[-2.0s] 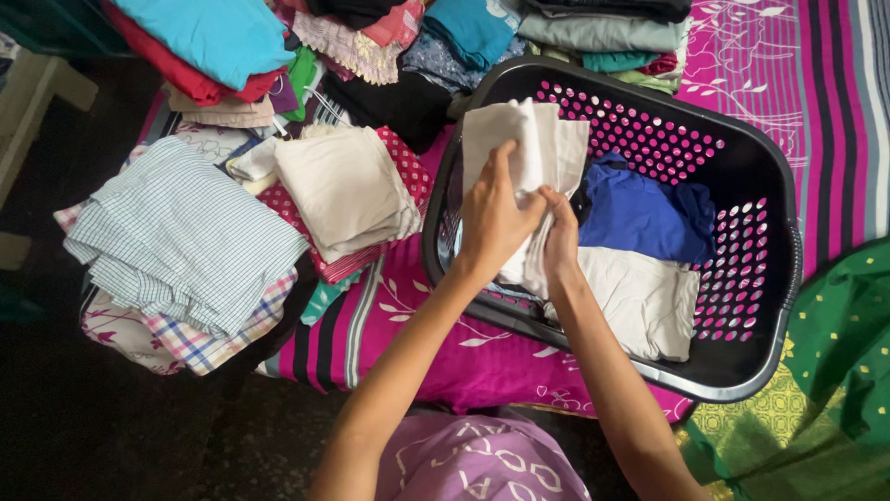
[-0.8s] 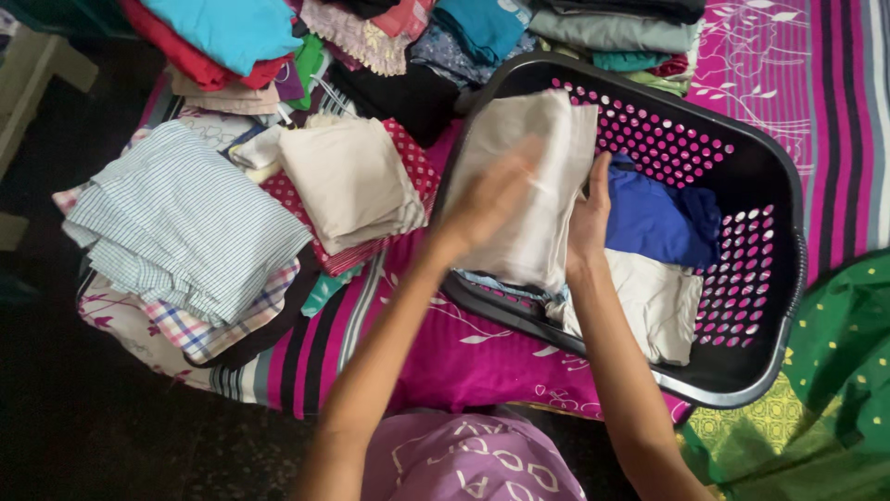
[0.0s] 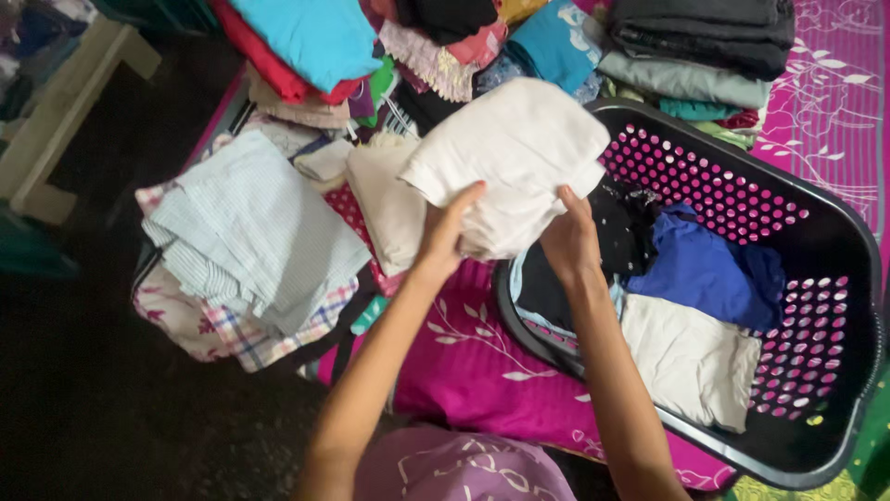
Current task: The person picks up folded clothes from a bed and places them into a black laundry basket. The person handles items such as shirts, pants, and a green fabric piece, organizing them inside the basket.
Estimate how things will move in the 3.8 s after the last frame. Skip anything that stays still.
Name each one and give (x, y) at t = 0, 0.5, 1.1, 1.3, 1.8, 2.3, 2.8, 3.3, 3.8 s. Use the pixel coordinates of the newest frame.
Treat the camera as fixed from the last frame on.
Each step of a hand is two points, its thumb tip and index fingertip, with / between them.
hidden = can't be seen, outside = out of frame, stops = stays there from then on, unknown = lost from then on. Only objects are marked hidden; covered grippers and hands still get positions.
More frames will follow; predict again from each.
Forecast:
white folded garment: (508, 160) outside (273, 13) outside (277, 16) stops
black garment with white print: (623, 230) (623, 230) (623, 230) (623, 230) (623, 230) (597, 201) (597, 191) (656, 172) (589, 212)
left hand: (479, 188)/(478, 180) outside (260, 54)/(206, 43) (262, 40)/(201, 16) (532, 223)/(532, 185) (512, 208)/(528, 179) (509, 209)/(524, 181) (566, 213)/(536, 172) (547, 212)/(580, 197)
right hand: (564, 193)/(552, 168) (597, 229)/(590, 216) (603, 236)/(594, 231) (631, 237)/(622, 230) (589, 264)/(595, 245) (573, 257)/(569, 217) (599, 223)/(600, 194) (653, 181)/(645, 167) (628, 283)/(559, 209)

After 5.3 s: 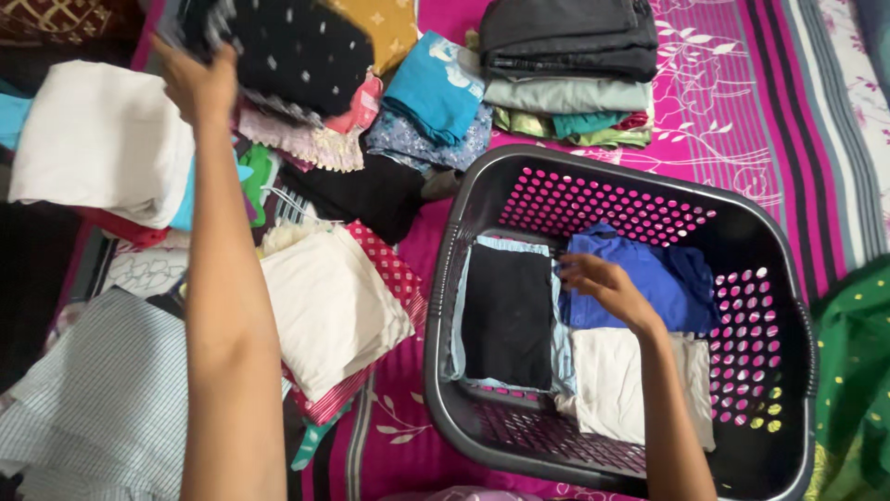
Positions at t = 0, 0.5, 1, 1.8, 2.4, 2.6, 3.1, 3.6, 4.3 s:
black garment with white print: (285, 49) (325, 148) stops
plain black folded garment: (508, 315) (508, 315) (518, 309) (518, 314) (624, 343) (527, 313) (568, 397) (538, 385) (412, 246)
left hand: (229, 50)/(145, 32) (442, 248)/(443, 228) (457, 317)/(452, 269) (457, 312)/(450, 264) (471, 305)/(481, 277) (459, 293)/(498, 270) (444, 298)/(492, 274) (441, 289)/(486, 274) (388, 185)/(331, 137)
right hand: (577, 282)/(564, 262) (539, 316)/(547, 288) (529, 313)/(563, 286) (521, 282)/(527, 264) (618, 264)/(612, 232) (538, 371)/(505, 325) (559, 362)/(542, 314) (563, 312)/(555, 268) (572, 290)/(563, 270)

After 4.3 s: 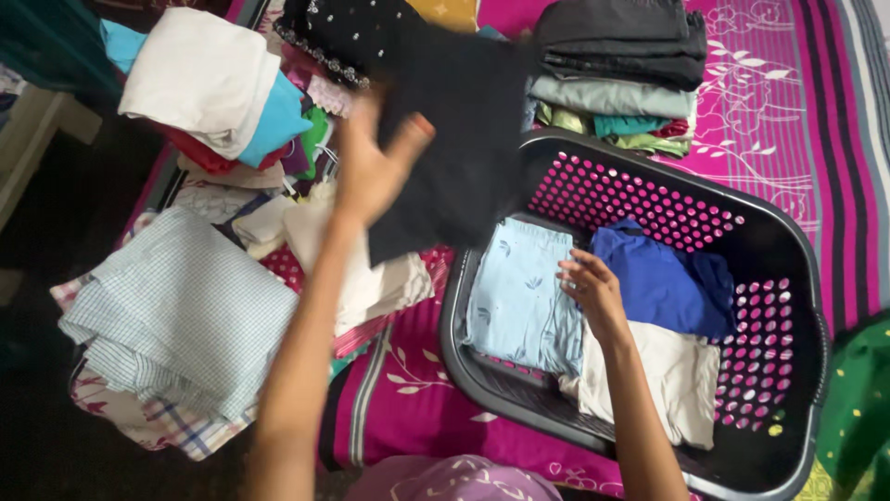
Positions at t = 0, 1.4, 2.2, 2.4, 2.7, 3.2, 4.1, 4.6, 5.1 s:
plain black folded garment: (448, 139) (200, 156) (184, 176) (203, 202) stops
light blue leaf-print pants: (524, 296) (524, 296) (524, 296) (524, 296) (524, 296) (542, 277) (534, 277) (575, 248) (460, 347)
left hand: (426, 127)/(382, 82) (251, 166)/(216, 147) (253, 188)/(211, 172) (292, 178)/(252, 162) (450, 227)/(444, 202) (483, 266)/(467, 219) (477, 266)/(468, 228) (566, 297)/(575, 272) (445, 287)/(457, 265)
right hand: (579, 269)/(573, 251) (553, 291)/(540, 282) (553, 292)/(547, 287) (536, 303)/(544, 280) (519, 325)/(527, 278) (518, 359)/(501, 291) (534, 314)/(533, 303) (621, 250)/(623, 237) (526, 427)/(492, 399)

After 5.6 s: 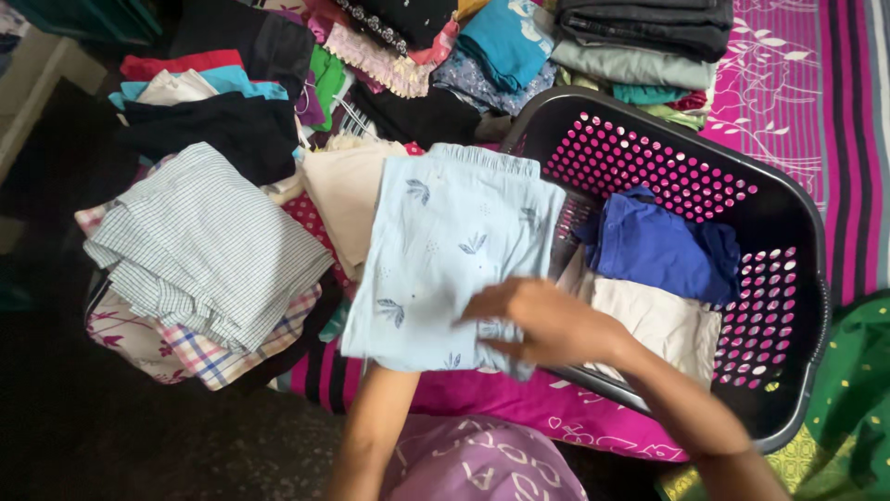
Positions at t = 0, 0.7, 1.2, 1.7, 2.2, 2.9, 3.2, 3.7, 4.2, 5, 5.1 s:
light blue leaf-print pants: (452, 257) (493, 245) (498, 252) (495, 245) (478, 256) (490, 239) (447, 103) outside (361, 92) stops
left hand: (436, 219)/(464, 206) (398, 194)/(441, 196) (442, 248)/(441, 223) (427, 222)/(446, 225) (417, 228)/(446, 221) (473, 248)/(453, 184) (391, 113)/(371, 89) outside (266, 49)/(274, 18) (482, 208)/(501, 198) (485, 205)/(501, 199)
right hand: (487, 338)/(462, 309) (545, 238)/(542, 225) (550, 248)/(546, 203) (576, 186)/(570, 212) (472, 253)/(456, 214) (503, 274)/(524, 214) (612, 249)/(623, 229) (618, 253)/(614, 249) (601, 259)/(596, 254) (630, 292)/(642, 253) (626, 290)/(641, 251)

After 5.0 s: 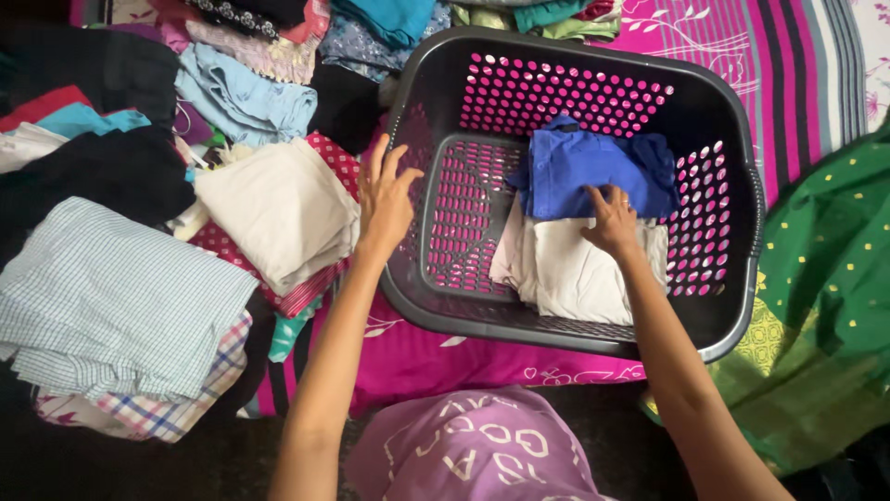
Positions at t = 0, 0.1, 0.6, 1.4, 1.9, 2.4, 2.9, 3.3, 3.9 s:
royal blue garment: (598, 173) (598, 173) (606, 166) (604, 162) (672, 76) (489, 108) (473, 190) stops
white folded cloth: (591, 271) (591, 271) (591, 271) (591, 271) (591, 271) (591, 271) (591, 271) (591, 271) (610, 256)
left hand: (401, 194)/(418, 178) (403, 190)/(417, 179) (400, 186)/(416, 177) (403, 183)/(415, 177) (405, 185)/(418, 176) (399, 188)/(412, 174) (402, 176)/(413, 170) stops
right hand: (585, 230)/(587, 188) (580, 230)/(586, 186) (585, 213)/(574, 164) (586, 187)/(578, 150) (700, 92)/(702, 55) (531, 140)/(520, 104) (492, 216)/(512, 198) (543, 219)/(544, 203) (531, 248)/(552, 184)

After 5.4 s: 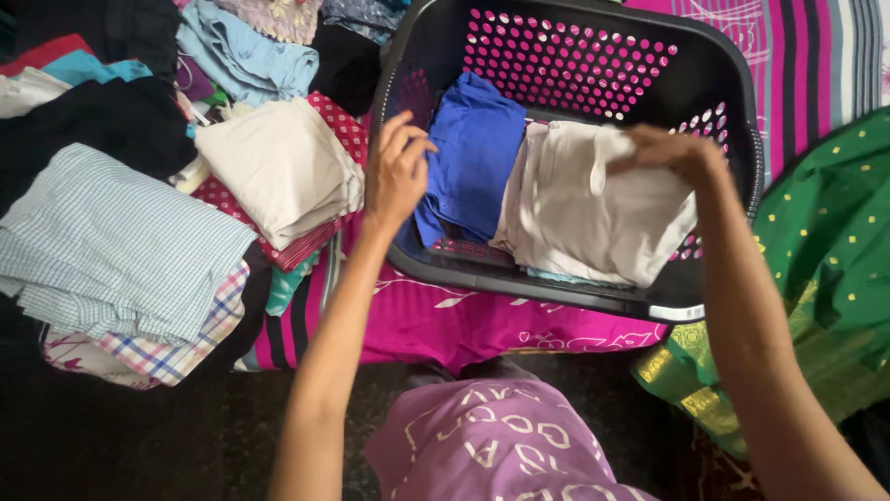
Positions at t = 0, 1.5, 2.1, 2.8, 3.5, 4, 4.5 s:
white folded cloth: (619, 209) (487, 190) (255, 134) (279, 160) stops
white folded cloth: (563, 150) (563, 150) (563, 150) (596, 195) (607, 183) (678, 155) (607, 137)
left hand: (419, 158)/(428, 153) (444, 196)/(426, 148) (279, 177)/(249, 172) (425, 162)/(397, 135) (417, 181)/(401, 157) (437, 185)/(432, 164) (496, 140)/(490, 123)
right hand: (609, 172)/(624, 140) (505, 144)/(491, 139) (584, 145)/(572, 145) (534, 222)/(568, 161) (633, 185)/(631, 167) (681, 176)/(678, 156) (604, 173)/(590, 152)

